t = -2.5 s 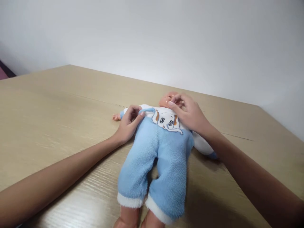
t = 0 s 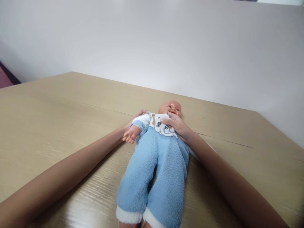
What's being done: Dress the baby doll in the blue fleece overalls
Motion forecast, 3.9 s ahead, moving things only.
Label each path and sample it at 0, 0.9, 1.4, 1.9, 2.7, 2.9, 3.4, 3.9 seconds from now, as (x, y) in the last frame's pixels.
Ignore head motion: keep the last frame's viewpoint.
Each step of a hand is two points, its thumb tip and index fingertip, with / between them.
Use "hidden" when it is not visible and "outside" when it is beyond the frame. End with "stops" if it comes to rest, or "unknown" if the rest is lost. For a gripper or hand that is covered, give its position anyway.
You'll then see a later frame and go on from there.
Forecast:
right hand: (158, 120)/(163, 119) (165, 122)/(172, 120) stops

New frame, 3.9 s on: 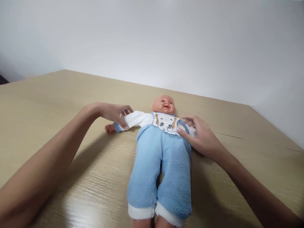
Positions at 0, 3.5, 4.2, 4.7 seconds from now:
blue fleece overalls: (161, 156) (158, 160) stops
left hand: (128, 128)/(133, 115) (179, 120)/(182, 118) stops

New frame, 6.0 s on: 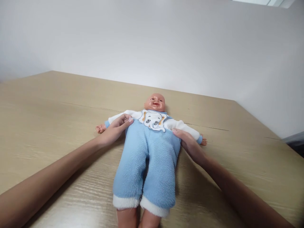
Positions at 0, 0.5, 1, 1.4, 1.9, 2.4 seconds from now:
left hand: (135, 118)/(132, 122) (134, 119)/(133, 122) (134, 122)/(131, 128) (135, 122)/(130, 127) (177, 125)/(175, 118) (177, 136)/(182, 124)
right hand: (172, 128)/(175, 135) (171, 129)/(170, 129) (173, 131)/(170, 131) (176, 140)/(176, 132) (187, 141)/(190, 127) (188, 142)/(193, 130)

